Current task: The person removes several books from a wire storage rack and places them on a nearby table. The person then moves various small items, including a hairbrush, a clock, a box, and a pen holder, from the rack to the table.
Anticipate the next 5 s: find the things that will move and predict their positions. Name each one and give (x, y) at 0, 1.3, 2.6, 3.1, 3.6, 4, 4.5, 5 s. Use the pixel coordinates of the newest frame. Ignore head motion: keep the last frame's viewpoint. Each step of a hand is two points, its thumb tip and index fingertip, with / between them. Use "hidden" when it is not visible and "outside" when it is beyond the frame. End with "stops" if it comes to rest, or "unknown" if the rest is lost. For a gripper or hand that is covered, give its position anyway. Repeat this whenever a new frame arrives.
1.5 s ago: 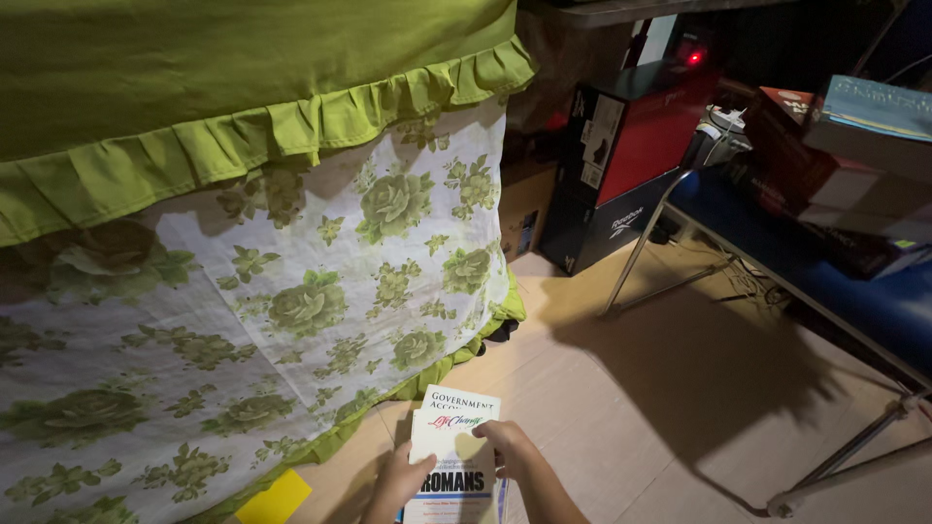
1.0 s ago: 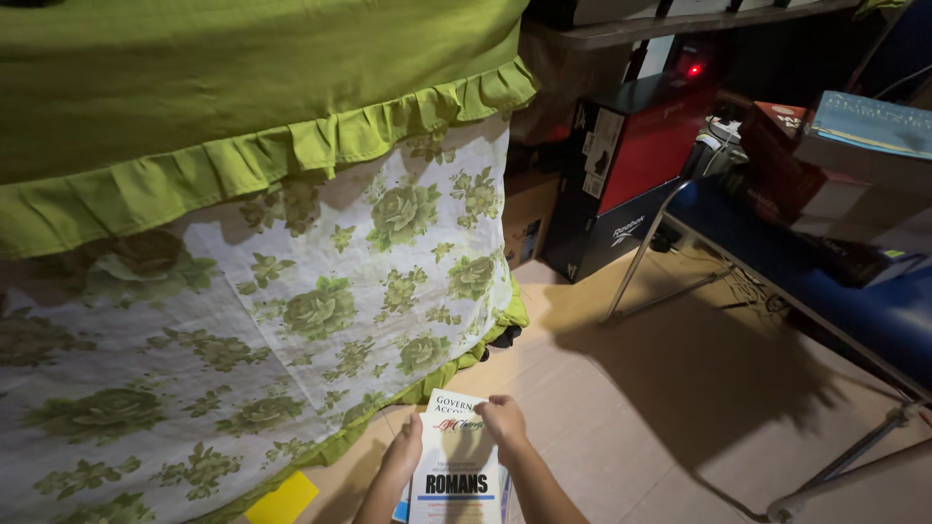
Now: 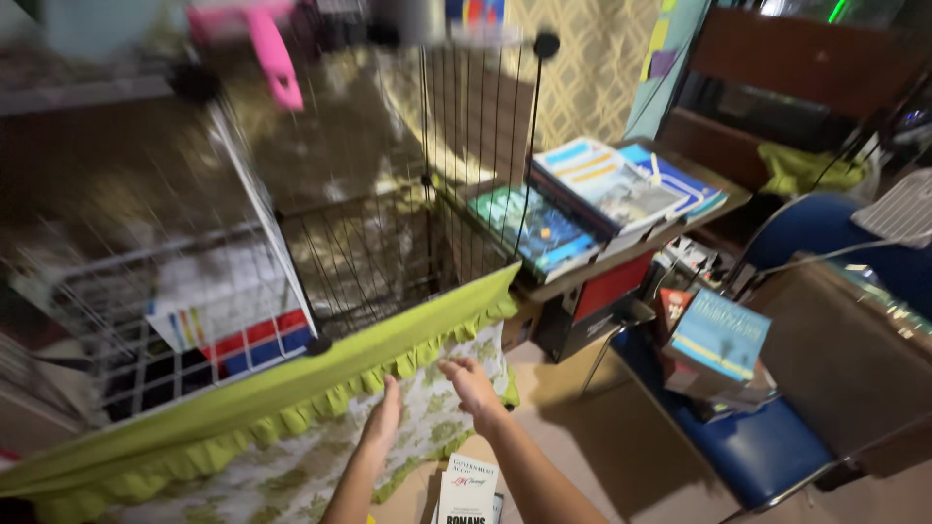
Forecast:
thick black Management Advisory Services book: hidden outside outside outside outside (37, 373) (66, 372) outside
left hand: (389, 381)/(401, 395) outside/(125, 325) outside outside outside outside outside outside
right hand: (443, 364)/(449, 363) (217, 277)/(233, 266) outside outside outside (30, 389)/(43, 314) (61, 367)/(106, 329) (28, 378)/(23, 334)

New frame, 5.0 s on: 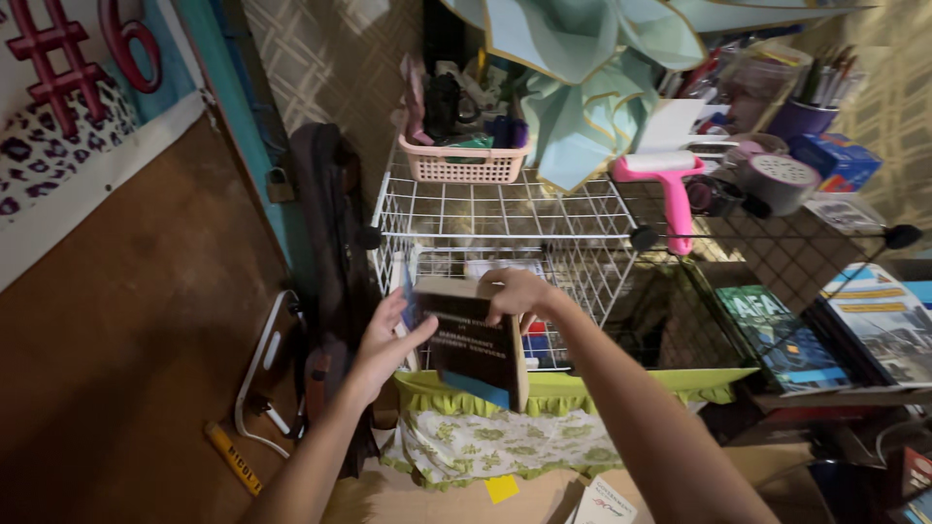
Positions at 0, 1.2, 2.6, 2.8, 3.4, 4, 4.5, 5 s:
thick black Management Advisory Services book: (469, 344) (338, 443) (479, 442) (536, 447) (616, 499) outside outside (599, 521)
maroon and blue books: (405, 284) (411, 311) (569, 353) (630, 381) (703, 456) (660, 495) (650, 507) (645, 505)
left hand: (431, 321)/(400, 291) (299, 410)/(298, 388) (441, 402)/(438, 382) (498, 405)/(496, 385) (593, 447)/(589, 437) (605, 471)/(604, 480) (602, 478)/(599, 480) (592, 491)/(577, 456)
right hand: (494, 321)/(479, 291) (405, 311)/(398, 297) (572, 349)/(566, 336) (626, 379)/(616, 342) (671, 483)/(665, 449) (643, 511)/(645, 486) (635, 520)/(641, 503) (647, 510)/(651, 517)

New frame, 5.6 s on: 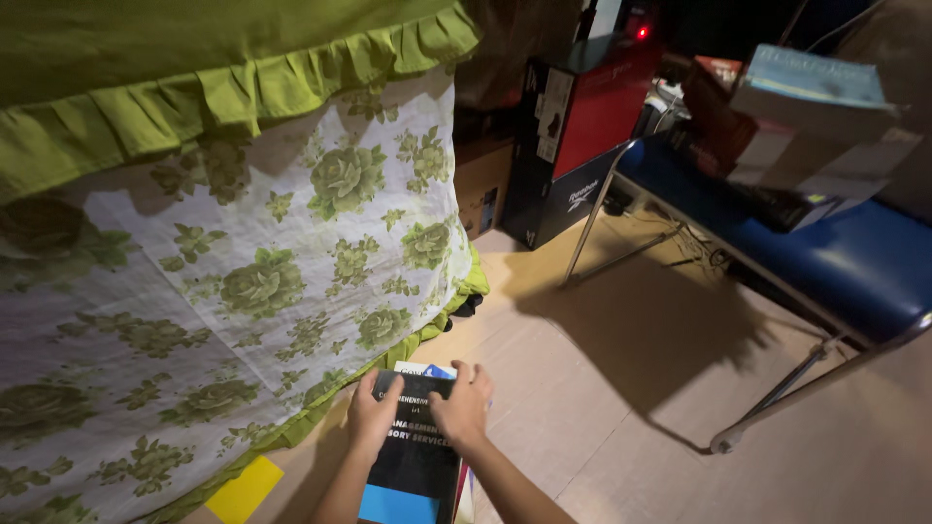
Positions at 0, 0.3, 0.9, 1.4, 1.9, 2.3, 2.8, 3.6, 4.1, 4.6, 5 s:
thick black Management Advisory Services book: (412, 448) (381, 445) (381, 445) (381, 445) (381, 445) (381, 445) (381, 445) (381, 445) (381, 445) hidden hidden
left hand: (399, 380)/(375, 370) (343, 344)/(359, 349) (211, 143)/(291, 191) unknown
right hand: (433, 395)/(458, 361) (426, 340)/(440, 335) (398, 64)/(394, 135) unknown

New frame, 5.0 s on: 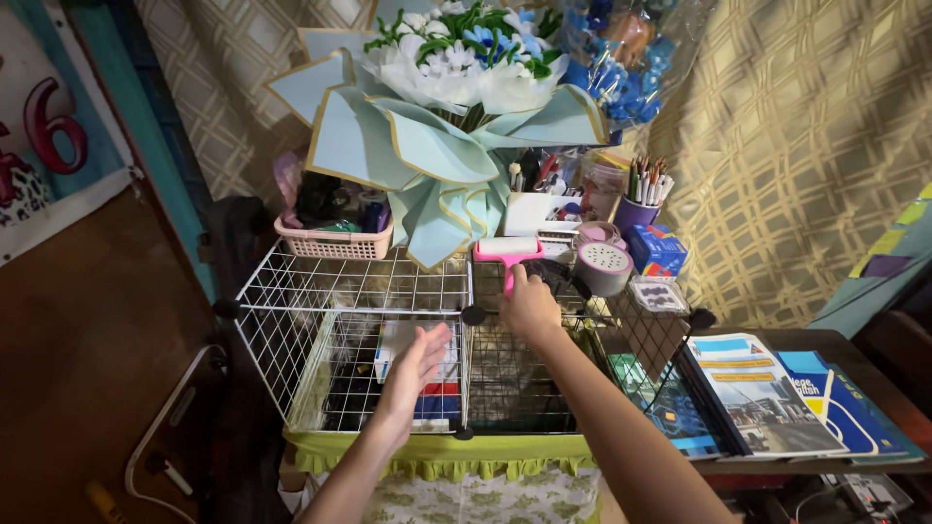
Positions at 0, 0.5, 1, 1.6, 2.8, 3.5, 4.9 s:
pink lint roller: (510, 258) (502, 246) (491, 241) (488, 264) (404, 312) (379, 356) outside
black wristwatch: (549, 275) (549, 275) (549, 275) (549, 275) (532, 272) (507, 273) (381, 506)
left hand: (418, 328)/(441, 324) (410, 313)/(434, 310) (422, 298)/(442, 297) (481, 279)/(499, 297) (404, 315)/(421, 326) (390, 352)/(386, 359) outside
right hand: (500, 298)/(515, 270) (501, 273)/(505, 258) (493, 261)/(503, 242) (495, 287)/(511, 264) (522, 294)/(536, 275) (504, 294)/(511, 276) outside/(389, 512)

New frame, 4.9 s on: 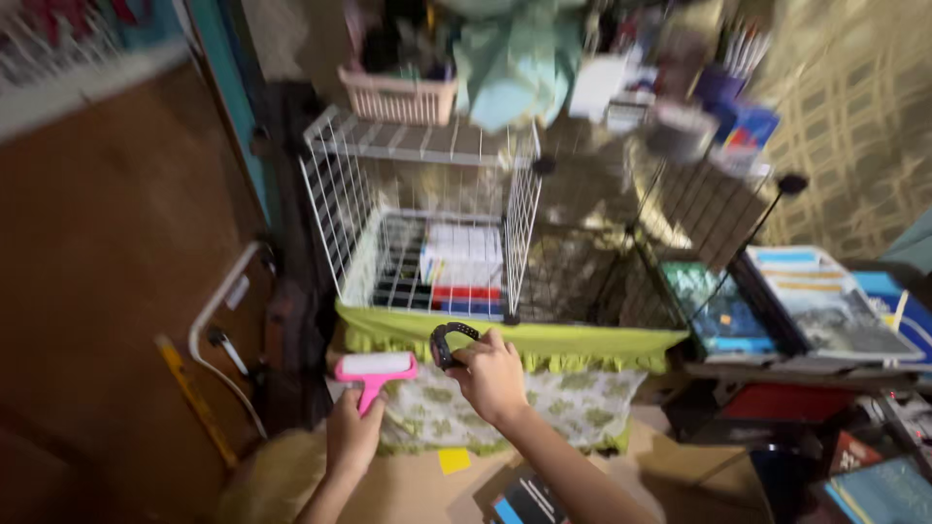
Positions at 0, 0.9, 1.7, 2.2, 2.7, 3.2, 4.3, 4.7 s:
pink lint roller: (374, 376) (417, 474) (411, 499) (413, 499) (410, 503) hidden hidden hidden
black wristwatch: (454, 345) (460, 460) (457, 492) (457, 487) (459, 493) hidden hidden hidden
left hand: (381, 396)/(369, 402) (416, 486)/(404, 479) (405, 513)/(393, 497) (416, 488)/(396, 480) (403, 423)/(408, 423) (418, 376)/(429, 379) (540, 257)/(544, 261) (575, 205)/(577, 210)
right hand: (449, 373)/(454, 360) (460, 473)/(463, 470) (461, 496)/(458, 493) (457, 478)/(457, 469) (447, 412)/(448, 411) (469, 369)/(466, 366) (623, 249)/(614, 240) (644, 199)/(639, 188)

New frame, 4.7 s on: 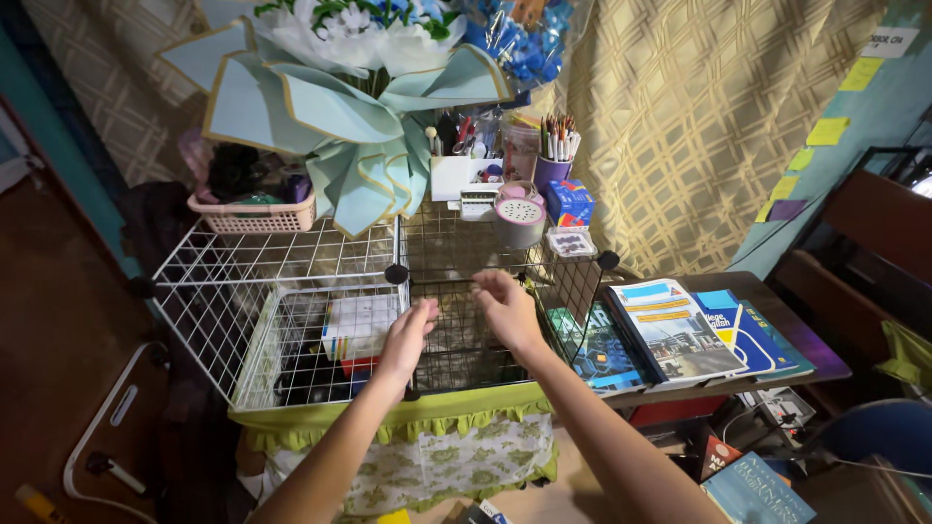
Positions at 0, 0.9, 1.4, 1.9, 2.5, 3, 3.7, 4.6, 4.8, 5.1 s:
small clear plastic box: (571, 243) (565, 240) (562, 244) (559, 243) (559, 247) (564, 245) (635, 246) (602, 331) stops
left hand: (421, 304)/(433, 301) (504, 259)/(512, 263) (516, 258)/(525, 263) (512, 259)/(523, 266) (514, 262)/(526, 271) (522, 260)/(536, 270) (571, 250)/(582, 258) (633, 266)/(632, 272) (628, 264)/(627, 272) (622, 270)/(623, 279)
right hand: (477, 294)/(476, 282) (541, 253)/(578, 226) (544, 257)/(576, 229) (549, 258)/(569, 234) (547, 265)/(565, 240) (552, 263)/(571, 240) (618, 258)/(648, 245) (588, 350)/(600, 332) (589, 354)/(599, 333) (588, 359)/(600, 337)

